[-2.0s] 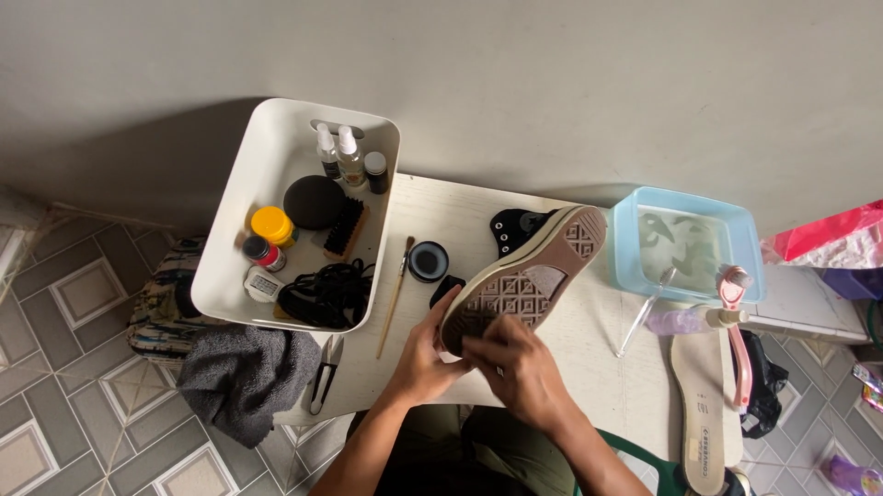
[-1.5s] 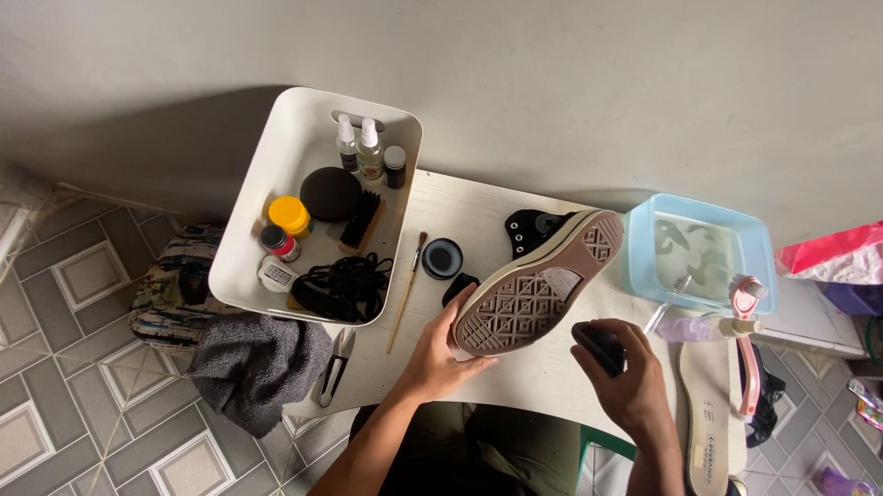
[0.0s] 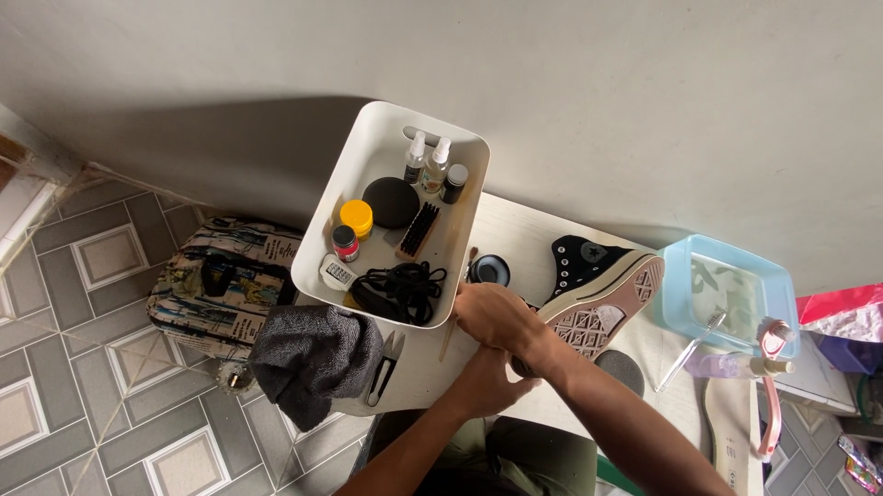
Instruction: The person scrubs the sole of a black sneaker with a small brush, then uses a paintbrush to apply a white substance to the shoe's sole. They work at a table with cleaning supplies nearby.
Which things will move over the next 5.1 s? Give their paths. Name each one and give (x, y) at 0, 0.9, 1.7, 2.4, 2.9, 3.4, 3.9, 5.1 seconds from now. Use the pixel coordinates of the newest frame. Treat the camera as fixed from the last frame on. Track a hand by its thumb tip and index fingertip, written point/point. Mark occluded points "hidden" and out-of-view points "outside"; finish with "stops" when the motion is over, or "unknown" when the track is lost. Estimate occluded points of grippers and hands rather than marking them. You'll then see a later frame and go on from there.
black high-top sneaker with brown sole: (593, 303) (594, 309) (610, 294) (614, 295) (615, 293) (595, 310) stops
thin wooden paintbrush: (453, 325) (466, 299) (528, 292) (560, 282) (556, 286) (670, 353) (659, 395) (653, 401)
left hand: (538, 378)/(529, 362) (541, 385)/(533, 330) (547, 383)/(543, 323) (547, 384)/(538, 314) stops
right hand: (469, 308)/(477, 317) (466, 304)/(472, 325) (529, 314)/(529, 309) (557, 283)/(547, 282) (557, 281)/(545, 282) (656, 356)/(668, 359) (627, 383)/(631, 377) (620, 383)/(612, 379)

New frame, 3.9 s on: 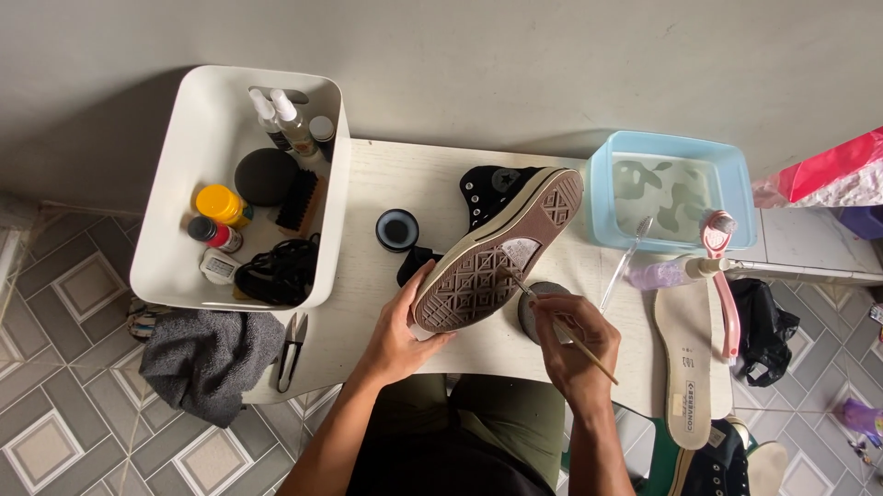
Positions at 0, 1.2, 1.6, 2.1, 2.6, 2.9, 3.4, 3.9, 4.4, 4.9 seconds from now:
thin wooden paintbrush: (560, 324) (555, 332) (558, 339) (568, 336) (570, 339) (581, 323) (572, 327) (558, 348) (529, 354) (526, 355)
right hand: (528, 318)/(528, 310) (519, 319)/(512, 316) (525, 314)/(516, 310) (535, 312)/(526, 311) (533, 321)/(524, 315) (547, 313)/(542, 302) (536, 315)/(527, 309) (514, 327)/(505, 319) (499, 329)/(493, 323) (502, 332)/(497, 325)

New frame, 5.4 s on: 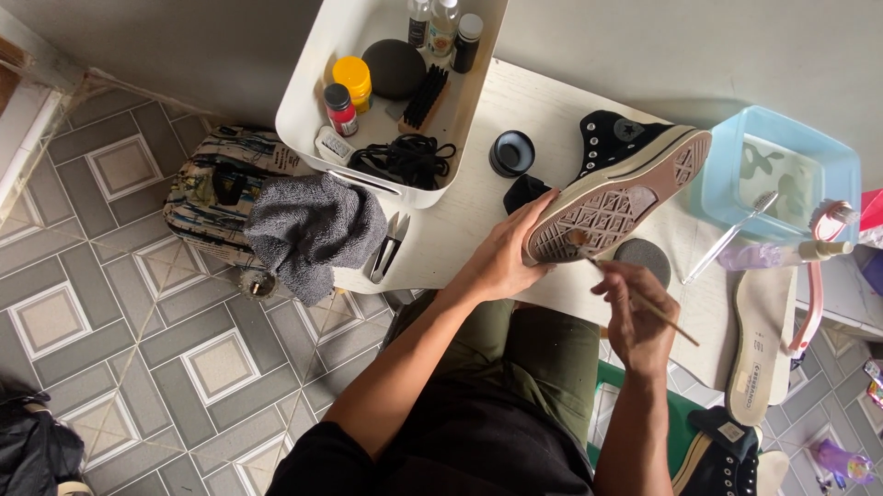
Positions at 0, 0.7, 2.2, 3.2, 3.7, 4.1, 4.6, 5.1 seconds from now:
thin wooden paintbrush: (636, 292) (645, 285) (664, 310) (668, 280) (660, 279) (674, 271) (673, 274) (667, 271)
right hand: (614, 269)/(606, 264) (629, 260)/(620, 256) (632, 267)/(611, 266) (640, 246)/(615, 239) (641, 246)/(615, 236) (648, 242)/(628, 229) (653, 239)/(629, 229) (654, 236)/(628, 225)

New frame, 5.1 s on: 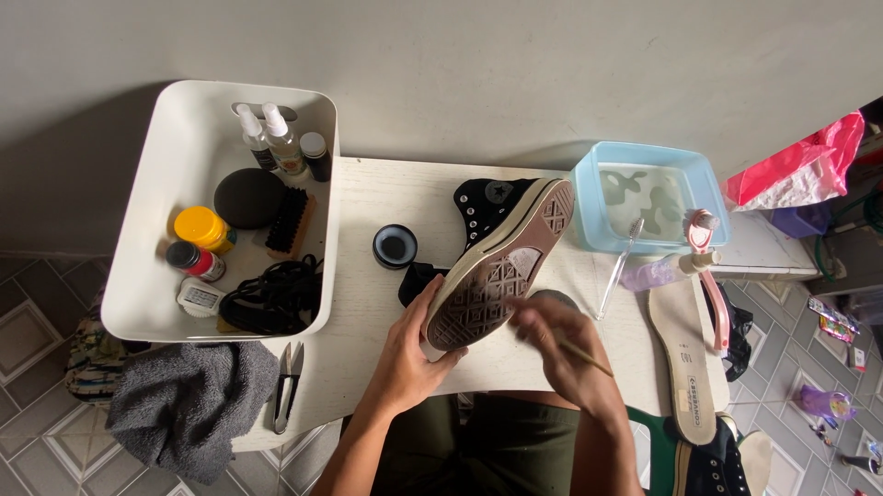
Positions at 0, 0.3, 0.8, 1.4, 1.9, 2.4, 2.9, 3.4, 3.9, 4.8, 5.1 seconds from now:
thin wooden paintbrush: (557, 339) (558, 334) (554, 352) (529, 375) (529, 385) (556, 376) (565, 359) (568, 359) (581, 367) (583, 311) (585, 306)
right hand: (532, 310)/(512, 297) (528, 313)/(508, 298) (516, 337)/(504, 339) (501, 357)/(484, 345) (508, 372)/(493, 357) (525, 355)/(512, 342) (537, 350)/(524, 339) (544, 348)/(528, 334) (548, 340)/(531, 330) (564, 282)/(547, 289) (562, 281)/(545, 279)

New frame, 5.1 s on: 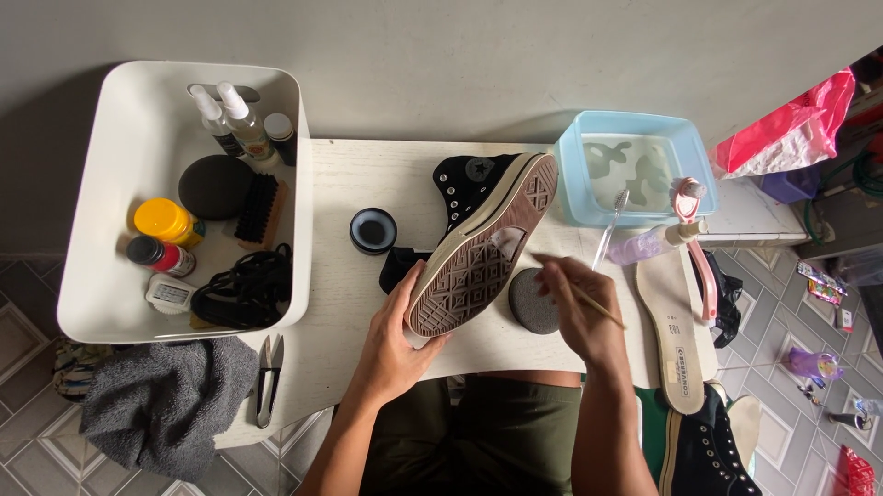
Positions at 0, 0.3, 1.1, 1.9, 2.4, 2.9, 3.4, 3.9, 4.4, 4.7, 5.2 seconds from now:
right hand: (544, 261)/(528, 260) (551, 262)/(536, 260) (542, 265)/(526, 256) (543, 269)/(527, 262) (541, 269)/(525, 268) (545, 265)/(524, 260) (546, 271)/(527, 268) (563, 268)/(532, 275) (556, 270)/(527, 279) (553, 269)/(527, 276) (540, 267)/(523, 263)

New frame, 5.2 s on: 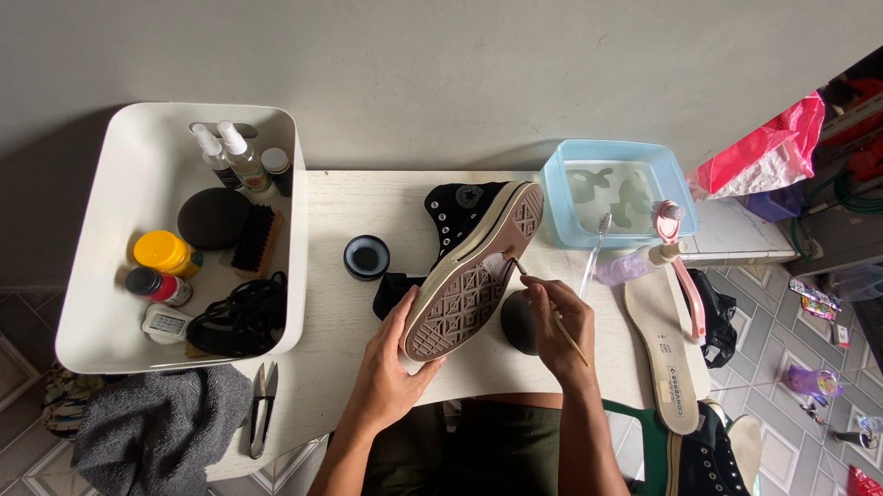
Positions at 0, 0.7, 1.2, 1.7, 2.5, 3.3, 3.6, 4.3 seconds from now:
right hand: (531, 289)/(515, 285) (543, 282)/(524, 283) (531, 296)/(524, 295) (528, 299)/(519, 292) (519, 309)/(509, 299) (521, 304)/(508, 295) stops

